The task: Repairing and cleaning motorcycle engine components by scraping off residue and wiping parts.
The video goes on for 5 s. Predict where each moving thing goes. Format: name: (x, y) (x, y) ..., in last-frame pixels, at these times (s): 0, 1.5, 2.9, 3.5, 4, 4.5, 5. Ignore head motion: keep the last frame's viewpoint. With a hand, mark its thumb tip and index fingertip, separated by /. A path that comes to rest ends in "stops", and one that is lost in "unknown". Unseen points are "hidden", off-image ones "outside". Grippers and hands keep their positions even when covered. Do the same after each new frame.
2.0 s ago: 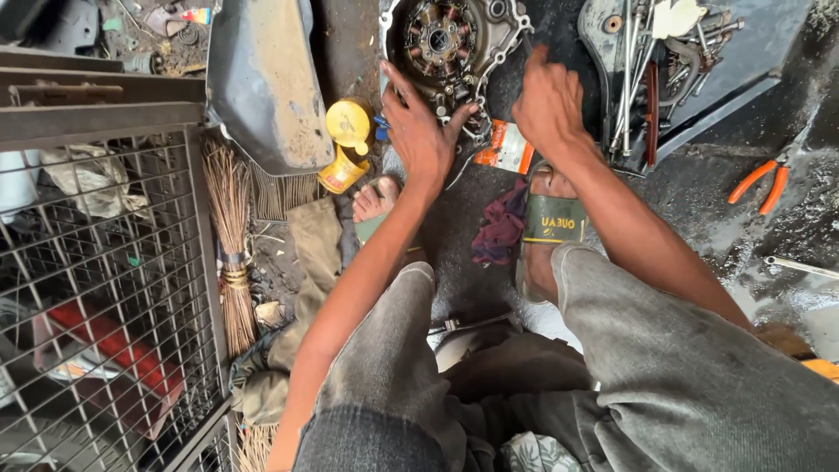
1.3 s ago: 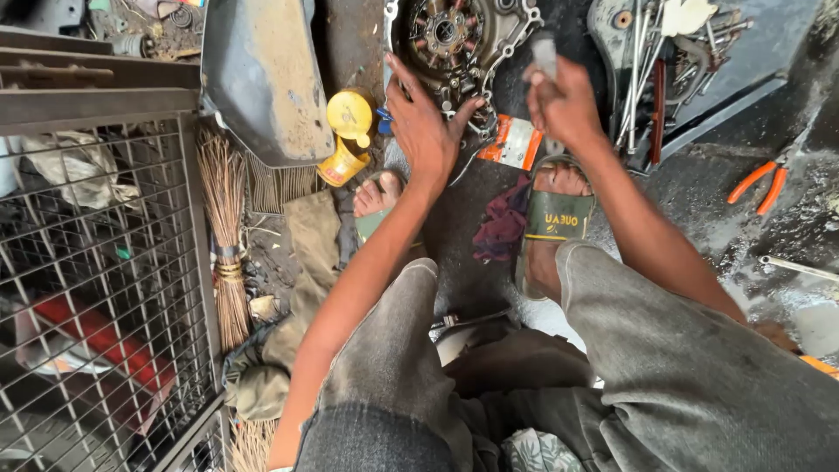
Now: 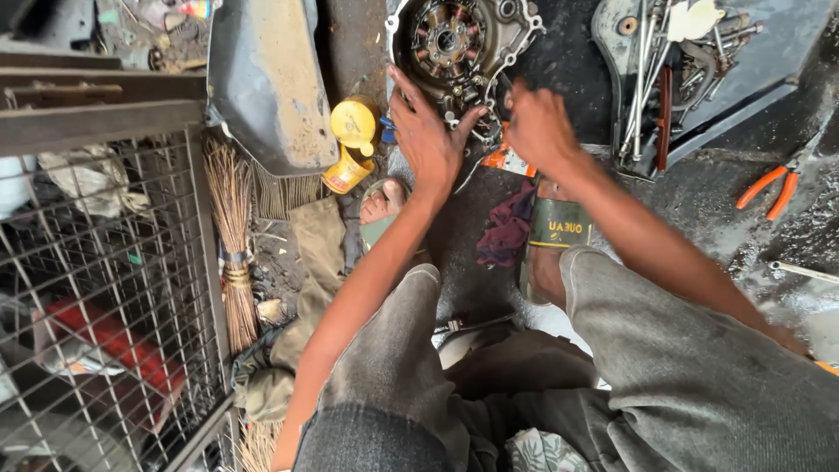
flat metal scraper blade: (506, 87) (578, 143) (476, 124) (476, 130) (470, 132) (479, 139) (477, 137)
left hand: (484, 110)/(386, 68) (454, 173)/(385, 100) (436, 156)/(409, 124) (435, 158)/(407, 122) (438, 157)/(408, 121) stops
right hand: (521, 116)/(514, 96) (575, 165)/(571, 163) (515, 164)/(480, 123) (509, 177)/(478, 131) (505, 176)/(474, 132) (514, 173)/(487, 135) (505, 182)/(479, 134)

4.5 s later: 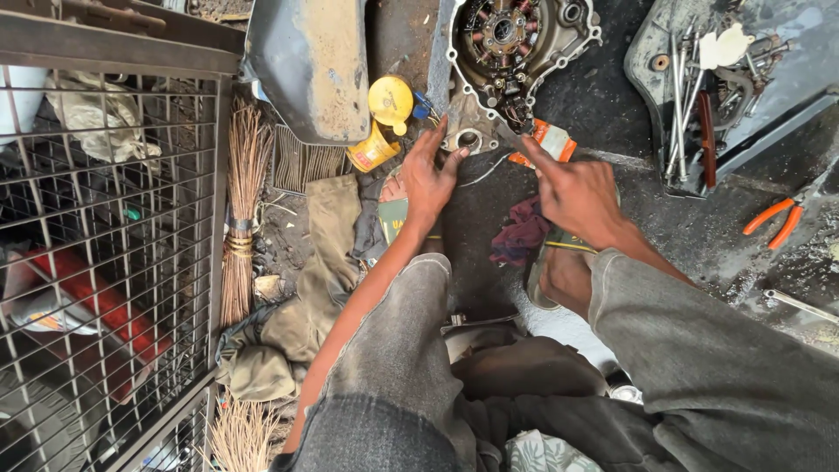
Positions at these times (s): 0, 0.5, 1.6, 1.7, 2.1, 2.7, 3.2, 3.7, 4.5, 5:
metal engine stator cover: (509, 52) (512, 52) (562, 98) (609, 90) hidden hidden hidden (735, 106) (793, 119) (796, 112)
flat metal scraper blade: (514, 139) (513, 136) outside outside outside outside outside outside outside (810, 217)
left hand: (469, 154)/(444, 115) (472, 155)/(446, 115) (792, 119)/(758, 95) outside outside outside outside (715, 191)/(687, 95) (769, 169)/(728, 108) (769, 135)/(732, 96)
right hand: (544, 177)/(523, 135) (534, 184)/(515, 133) outside outside unknown

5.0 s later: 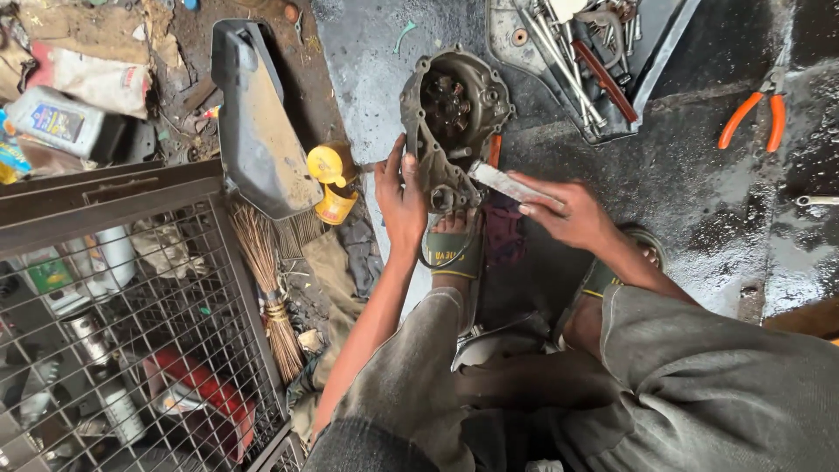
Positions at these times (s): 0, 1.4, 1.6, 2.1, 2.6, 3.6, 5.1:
flat metal scraper blade: (509, 186) (459, 160) (458, 161) (458, 173) (465, 180) (488, 191) (470, 183)
left hand: (409, 157)/(400, 136) (409, 151)/(397, 138) (414, 151)/(398, 133) (432, 154)/(403, 136) (440, 159)/(409, 134) (446, 157)/(410, 132) (449, 156)/(410, 133)
right hand: (525, 209)/(513, 172) (517, 177)/(459, 160) (519, 177)/(467, 156) (498, 204)/(466, 173) (508, 218)/(475, 183) (518, 223)/(496, 189) (510, 217)/(482, 186)

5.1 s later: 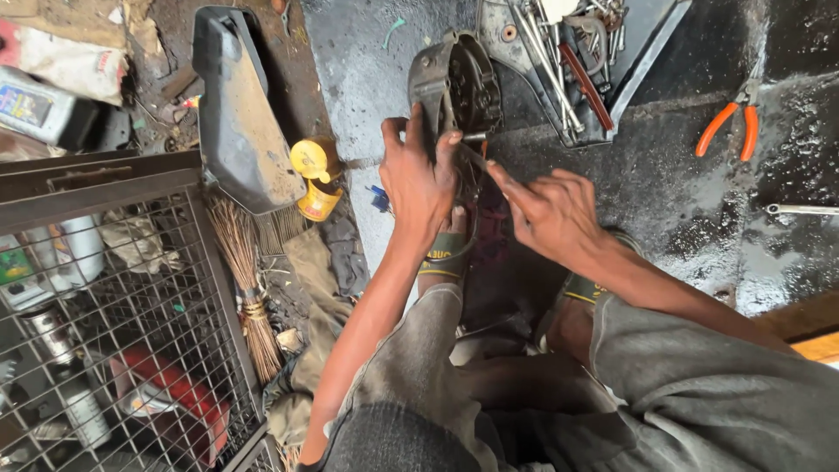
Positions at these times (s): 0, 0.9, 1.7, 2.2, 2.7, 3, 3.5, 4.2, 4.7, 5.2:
flat metal scraper blade: (477, 160) (483, 162) (482, 165) (484, 154) (482, 142) (498, 146) (480, 123) (503, 125) (473, 122) (464, 121)
left hand: (456, 131)/(415, 106) (457, 134)/(419, 107) (457, 138)/(419, 111) (455, 139)/(420, 112) (455, 138)/(421, 109) (443, 141)/(420, 113) (445, 145)/(416, 116) (452, 148)/(420, 114) (461, 159)/(418, 116) (456, 157)/(415, 116)
right hand: (517, 196)/(490, 163) (531, 198)/(494, 165) (524, 197)/(495, 167) (524, 192)/(495, 158) (519, 182)/(495, 143) (529, 180)/(512, 143) (516, 145)/(487, 115) (544, 143)/(514, 114) (524, 137)/(492, 109) (513, 138)/(478, 109)

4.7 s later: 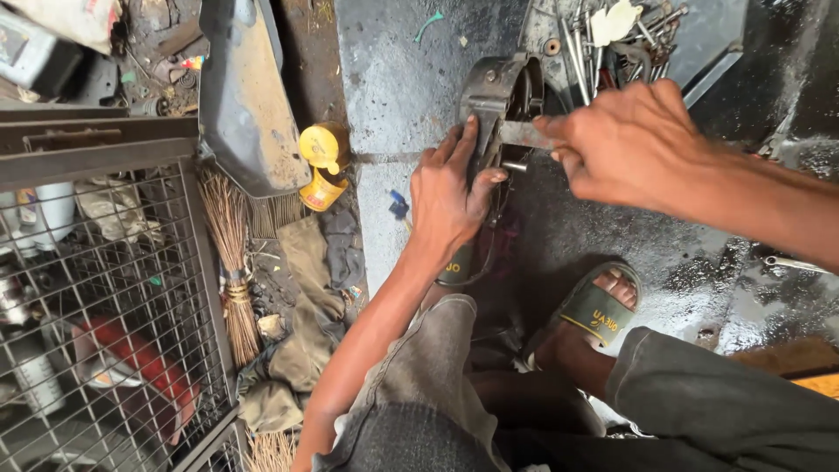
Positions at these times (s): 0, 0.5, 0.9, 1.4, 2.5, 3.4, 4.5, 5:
flat metal scraper blade: (527, 134) (522, 132) (525, 146) (515, 155) (517, 168) (526, 164) (533, 147) (527, 148)
left hand: (510, 169)/(466, 117) (505, 168)/(463, 117) (501, 170)/(467, 120) (478, 174)/(452, 112) (489, 167)/(453, 112) (497, 169)/(459, 109) (489, 174)/(459, 117) (469, 168)/(453, 119)
right hand: (580, 158)/(547, 123) (572, 158)/(536, 122) (543, 163)/(520, 140) (530, 166)/(514, 144) (528, 194)/(512, 162) (555, 195)/(531, 157) (570, 165)/(542, 137) (551, 166)/(536, 139)

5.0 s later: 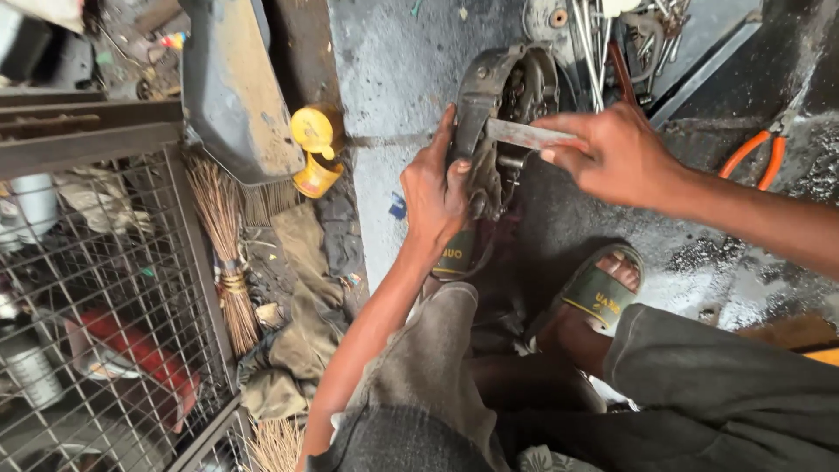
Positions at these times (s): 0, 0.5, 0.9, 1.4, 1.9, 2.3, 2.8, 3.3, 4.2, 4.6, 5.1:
metal engine stator cover: (503, 118) (502, 115) (501, 119) (502, 118) (506, 117) (504, 119) (494, 124) (495, 124) (482, 128) (484, 127) (500, 122)
flat metal scraper blade: (527, 135) (531, 136) (526, 141) (518, 140) (530, 137) (515, 164) (507, 137) (511, 159) (496, 150) (498, 171) (506, 175)
left hand: (468, 159)/(450, 105) (442, 148)/(432, 104) (449, 145)/(437, 106) (461, 158)/(441, 105) (442, 139)/(429, 105) (435, 138)/(433, 109) (429, 129)/(434, 103) (424, 126)/(433, 99) (424, 118)/(433, 94) stops
right hand: (552, 154)/(537, 125) (572, 146)/(555, 133) (571, 157)/(542, 131) (546, 157)/(527, 134) (576, 144)/(546, 122) (563, 176)/(529, 146) (562, 128)/(532, 108) (546, 139)/(543, 129) (527, 109)/(508, 119) (513, 138)/(509, 145) (544, 164)/(543, 147)

